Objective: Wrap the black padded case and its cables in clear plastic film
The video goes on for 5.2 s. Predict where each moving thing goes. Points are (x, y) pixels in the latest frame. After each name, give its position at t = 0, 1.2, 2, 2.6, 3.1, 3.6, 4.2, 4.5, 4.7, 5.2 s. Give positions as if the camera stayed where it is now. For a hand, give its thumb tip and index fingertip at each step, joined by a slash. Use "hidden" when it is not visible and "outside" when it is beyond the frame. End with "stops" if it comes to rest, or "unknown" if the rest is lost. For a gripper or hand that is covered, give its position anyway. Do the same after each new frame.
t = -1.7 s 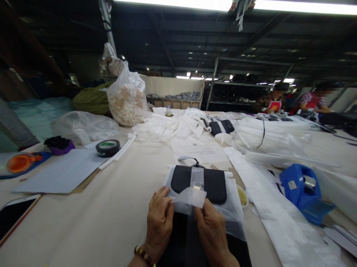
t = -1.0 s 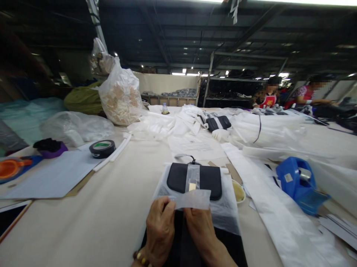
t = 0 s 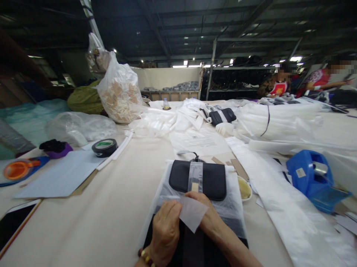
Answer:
left hand: (174, 211)/(183, 208) (183, 216)/(188, 207) (202, 244)/(208, 226) (209, 247)/(214, 228) (220, 247)/(208, 207) (215, 247)/(201, 206) (210, 242)/(197, 206) (211, 241)/(197, 205) (208, 244)/(195, 209) (208, 232)/(212, 217)
right hand: (185, 203)/(181, 205) (204, 209)/(203, 208) (207, 207)/(205, 202) (207, 208)/(206, 202) (205, 206)/(206, 203) (213, 211)/(216, 208) (216, 212)/(216, 217) (215, 211)/(216, 215) (214, 211)/(216, 216) (217, 212)/(217, 215)

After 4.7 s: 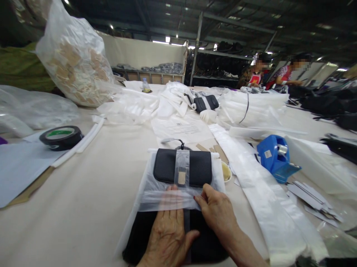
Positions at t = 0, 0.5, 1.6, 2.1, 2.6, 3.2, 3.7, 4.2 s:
left hand: (194, 229)/(181, 198) (195, 219)/(199, 204) unknown

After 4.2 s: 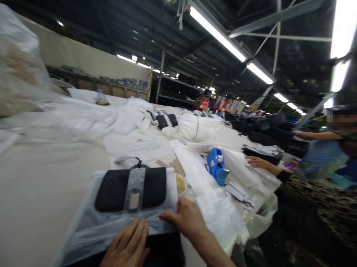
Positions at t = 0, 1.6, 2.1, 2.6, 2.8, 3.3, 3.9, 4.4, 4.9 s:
right hand: (161, 216)/(174, 212) (224, 162)/(222, 166) (227, 178)/(225, 182) (221, 191)/(222, 194) (189, 220)/(191, 228) (160, 223)/(168, 235) (164, 224)/(168, 236) (169, 222)/(178, 219) (173, 218)/(176, 211)

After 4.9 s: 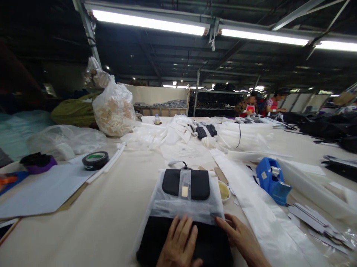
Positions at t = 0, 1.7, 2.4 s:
black padded case: (185, 214) (139, 232) (114, 232)
left hand: (193, 248)/(196, 229) (111, 237)/(112, 248) (119, 248)/(118, 226)
right hand: (218, 215)/(221, 214) (189, 197)/(185, 204) (171, 207)/(168, 203)

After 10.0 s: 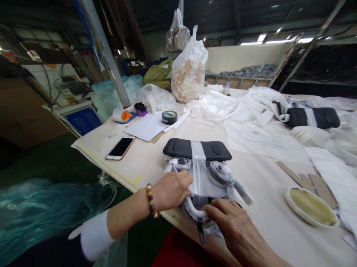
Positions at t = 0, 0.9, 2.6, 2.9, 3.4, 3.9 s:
white foam tube: (195, 211) (213, 213) (215, 211) (215, 212) (213, 209) (209, 207)
left hand: (186, 193)/(187, 189) (210, 219)/(210, 214) (210, 218)/(211, 213) (210, 218)/(211, 215) (209, 214)/(211, 213) (211, 217)/(212, 207)
right hand: (214, 219)/(202, 214) (233, 210)/(220, 209) unknown

